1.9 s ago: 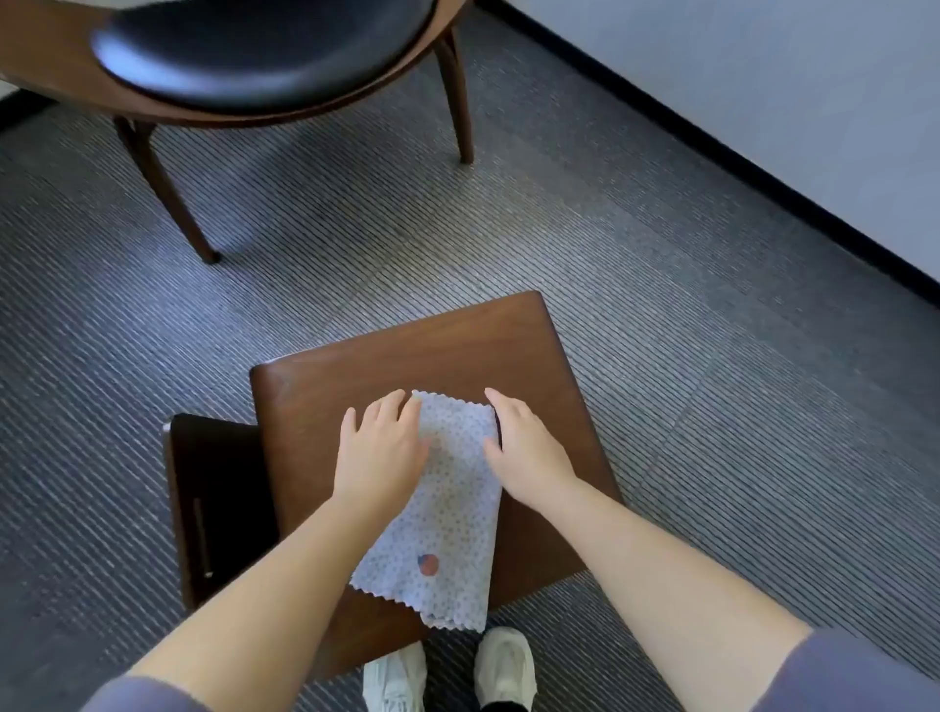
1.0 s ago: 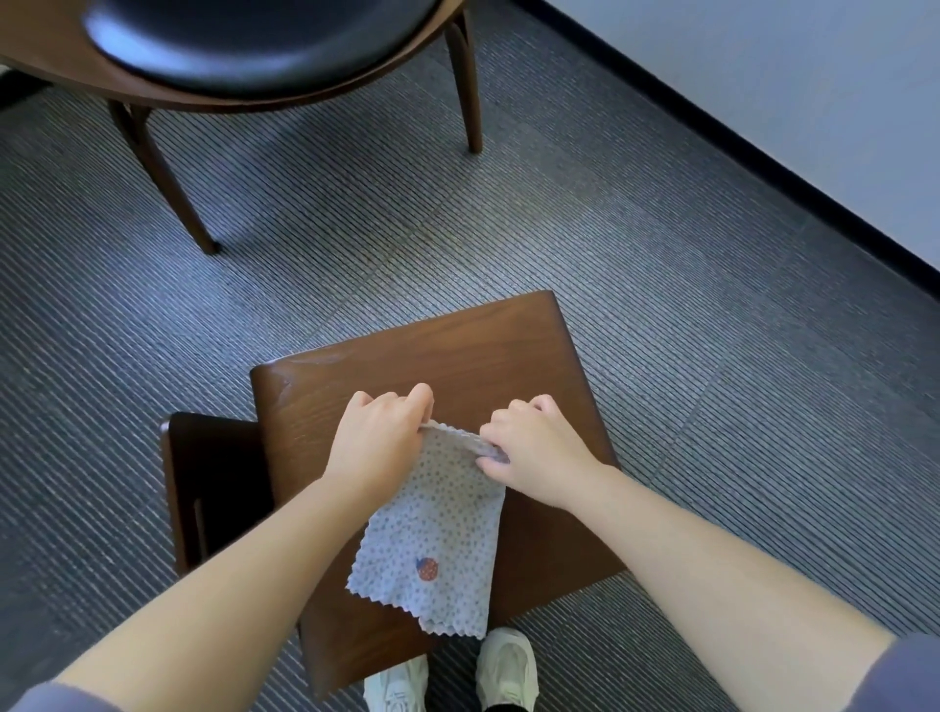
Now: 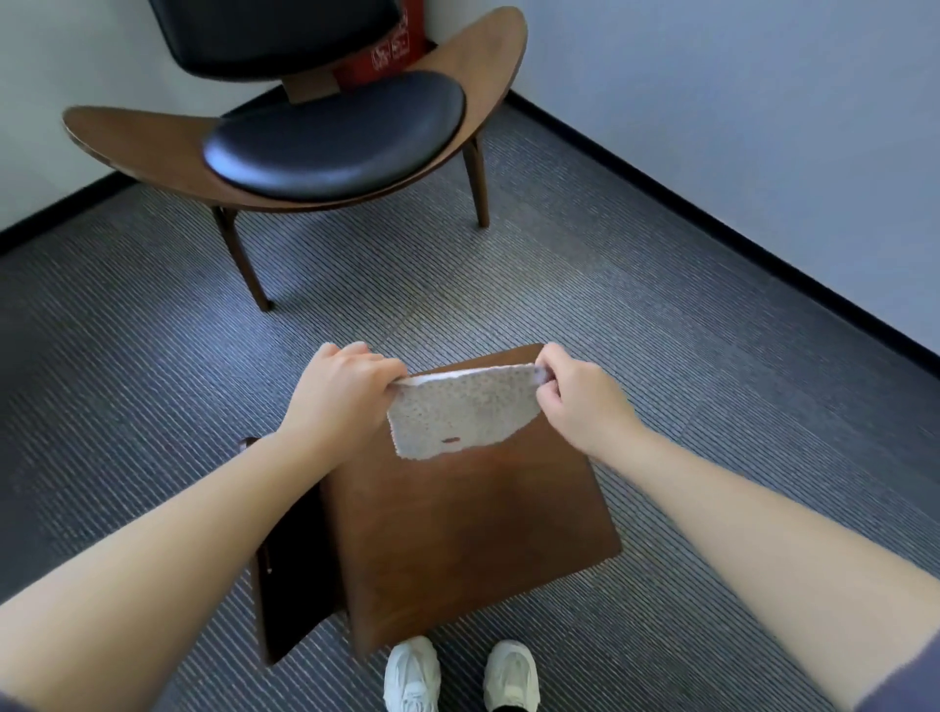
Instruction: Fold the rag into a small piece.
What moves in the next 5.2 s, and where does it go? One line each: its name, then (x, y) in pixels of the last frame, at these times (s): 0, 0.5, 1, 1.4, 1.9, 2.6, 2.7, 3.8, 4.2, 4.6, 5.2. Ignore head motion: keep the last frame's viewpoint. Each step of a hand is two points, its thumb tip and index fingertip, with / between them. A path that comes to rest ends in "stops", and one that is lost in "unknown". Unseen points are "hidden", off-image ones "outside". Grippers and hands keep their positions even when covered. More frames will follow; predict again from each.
pale dotted rag with scalloped edges: (464, 410) (469, 414) (469, 504) (462, 498) (462, 498) (462, 498) (462, 498) (461, 487) (455, 480) stops
left hand: (397, 380)/(395, 392) (383, 426)/(385, 439) (396, 571)/(405, 562) (452, 483)/(446, 446) (455, 452)/(443, 414) (421, 570)/(416, 546) (419, 589)/(405, 571) (390, 477)/(386, 482) (385, 462)/(385, 468) (385, 474)/(384, 473) (445, 491)/(432, 450)
right hand: (548, 377)/(546, 382) (581, 450)/(572, 450) (539, 559)/(534, 567) (485, 470)/(488, 431) (474, 447)/(476, 409) (518, 553)/(515, 520) (522, 571)/(520, 535) (529, 463)/(530, 467) (512, 435)/(514, 437) (512, 440)/(511, 442) (455, 483)/(460, 442)

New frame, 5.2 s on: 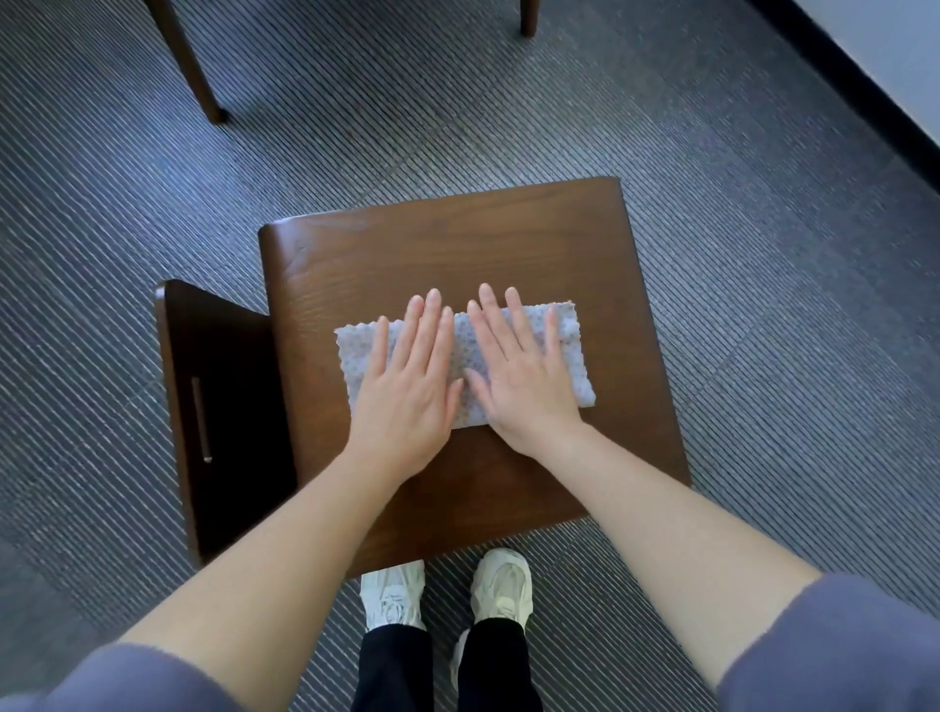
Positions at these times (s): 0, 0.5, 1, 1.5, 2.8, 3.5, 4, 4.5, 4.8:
pale dotted rag with scalloped edges: (464, 370) (464, 370) (458, 366) (464, 406) (459, 384) (476, 344) stops
left hand: (454, 376)/(438, 315) (404, 381)/(368, 315) (440, 375)/(405, 314) (381, 455)/(391, 426) (375, 473)/(418, 411) (440, 311)/(412, 349) (456, 301)/(424, 269) (497, 371)/(501, 305) (486, 359)/(483, 292)
right hand: (470, 367)/(482, 309) (525, 362)/(551, 303) (471, 355)/(474, 296) (503, 398)/(522, 340) (484, 444)/(449, 420) (529, 334)/(540, 363) (530, 339)/(544, 363) (530, 348)/(518, 373) (571, 361)/(560, 360)

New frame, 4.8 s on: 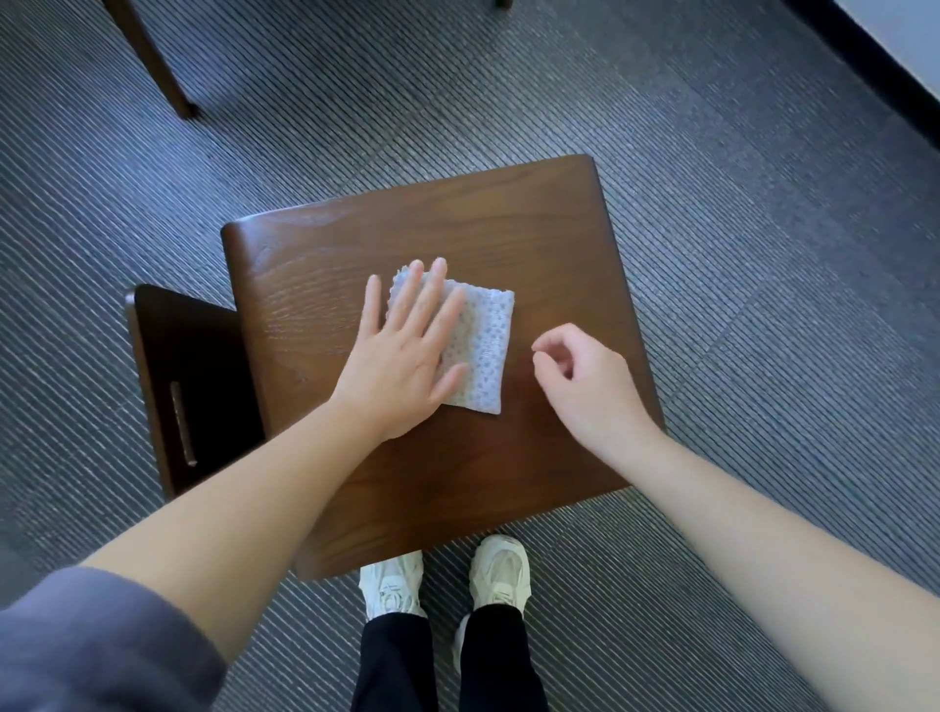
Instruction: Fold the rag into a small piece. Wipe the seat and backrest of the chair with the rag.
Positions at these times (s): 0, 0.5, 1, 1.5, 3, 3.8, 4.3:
pale dotted rag with scalloped edges: (451, 344) (445, 344) (449, 345) (445, 346) (450, 362) (286, 353) outside
left hand: (458, 355)/(452, 287) (374, 387)/(380, 371) (421, 377)/(421, 366) (401, 386)/(396, 389) (423, 384)/(378, 324) (215, 353)/(237, 314) outside
right hand: (542, 353)/(532, 353) (429, 329)/(436, 267) (434, 327)/(437, 268) (433, 327)/(436, 268) (469, 352)/(479, 305) (320, 316)/(309, 336) outside

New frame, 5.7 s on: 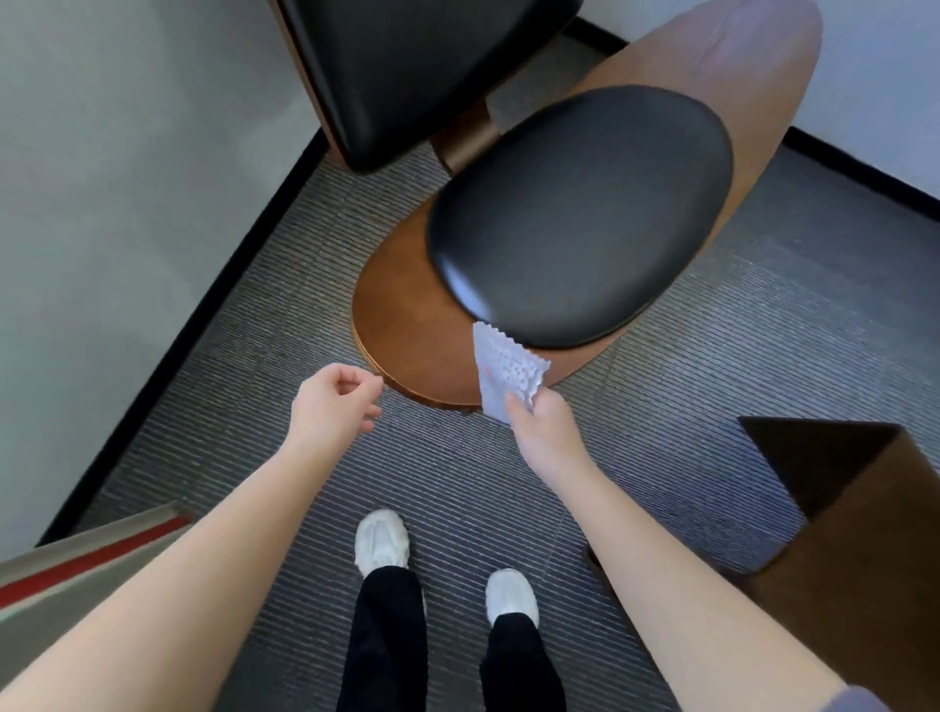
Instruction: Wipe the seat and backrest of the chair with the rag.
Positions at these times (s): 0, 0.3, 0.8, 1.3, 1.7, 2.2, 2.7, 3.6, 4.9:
pale dotted rag with scalloped edges: (507, 373) (461, 397) (480, 393) (546, 376) (555, 377) (522, 368) (527, 369) (486, 380) (413, 350)
left hand: (379, 378)/(374, 385) (371, 343)/(364, 347) (377, 357)/(368, 356) (372, 354)/(380, 357) (372, 354)/(373, 356) (372, 354)/(379, 355) (374, 356)/(380, 359) (374, 355)/(379, 354) (358, 326)/(362, 329)
right hand: (509, 391)/(499, 401) (465, 424)/(455, 377) (469, 422)/(465, 376) (527, 369)/(526, 353) (533, 379)/(533, 353) (506, 375)/(509, 340) (508, 368)/(511, 339) (469, 366)/(465, 348) (394, 348)/(389, 320)

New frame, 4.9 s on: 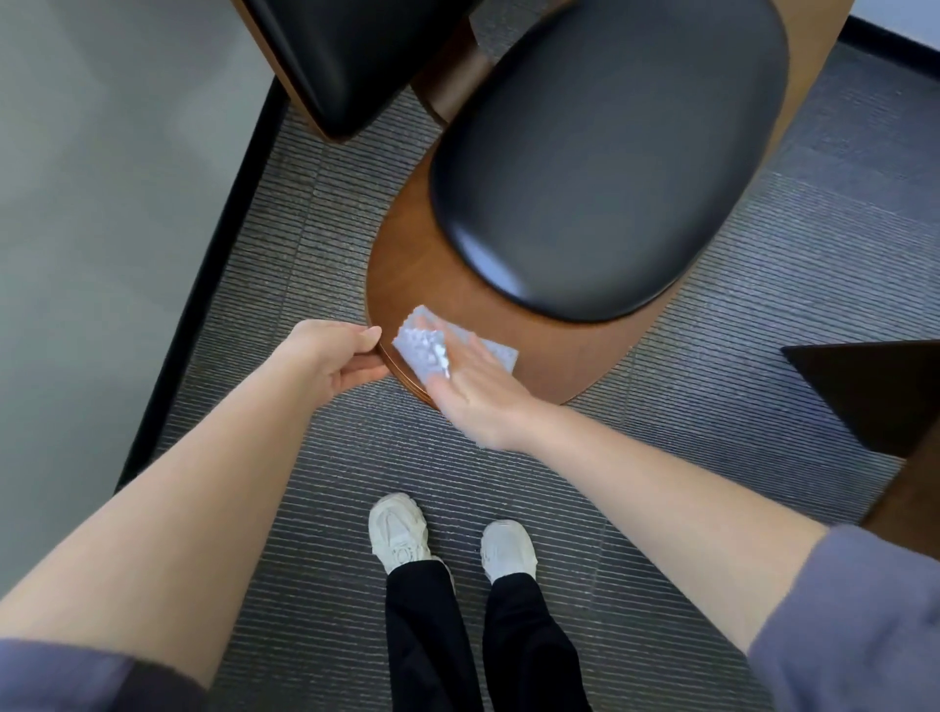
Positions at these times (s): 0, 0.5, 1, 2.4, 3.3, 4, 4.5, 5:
pale dotted rag with scalloped edges: (452, 357) (446, 353) (434, 343) (408, 287) (405, 220) (401, 186) (401, 203) (406, 247)
left hand: (379, 337)/(383, 339) (380, 335)/(383, 337) (385, 335)/(387, 339) (366, 305)/(373, 306) (362, 274)/(370, 278) (374, 280)/(378, 282) stops
right hand: (431, 360)/(416, 323) (422, 353)/(390, 339) (405, 338)/(390, 332) (380, 293)/(368, 259) (376, 215)/(392, 187) (370, 183)/(397, 157) (373, 204)/(391, 171) (379, 249)/(370, 226)

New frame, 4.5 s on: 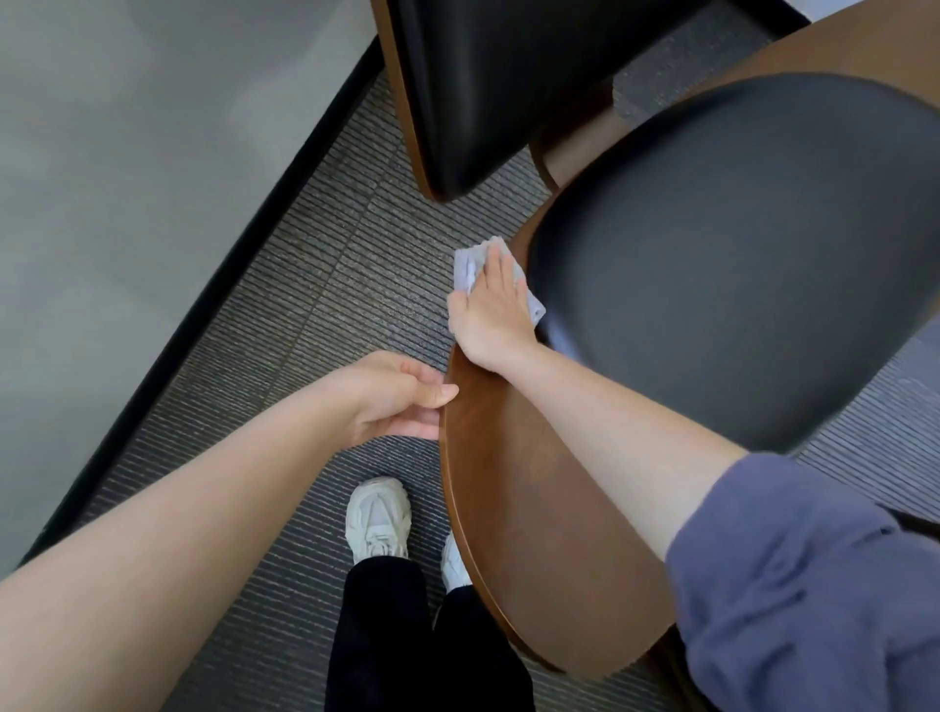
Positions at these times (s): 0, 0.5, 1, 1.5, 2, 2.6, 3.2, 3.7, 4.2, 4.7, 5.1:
pale dotted rag with scalloped edges: (495, 288) (500, 362) (504, 448) (616, 517) (726, 562) (793, 498) (793, 491) (602, 518) (669, 208) (542, 247) (547, 242)
left hand: (455, 398)/(459, 398) (453, 396)/(462, 402) (448, 420)/(456, 423) (452, 442)/(436, 411) (441, 429)/(435, 399) (435, 425)/(437, 421) (428, 425)/(422, 404) (438, 419)/(425, 395) (502, 381)/(485, 308) (506, 358)/(493, 294) (519, 341)/(501, 279)
right hand: (462, 285)/(490, 244) (470, 366)/(458, 319) (473, 471)/(448, 398) (586, 533)/(579, 458) (707, 576)/(690, 502) (828, 517)/(800, 520) (786, 507)/(797, 453) (599, 564)/(569, 493) (671, 243)/(636, 229) (527, 279)/(515, 247) (534, 272)/(519, 242)

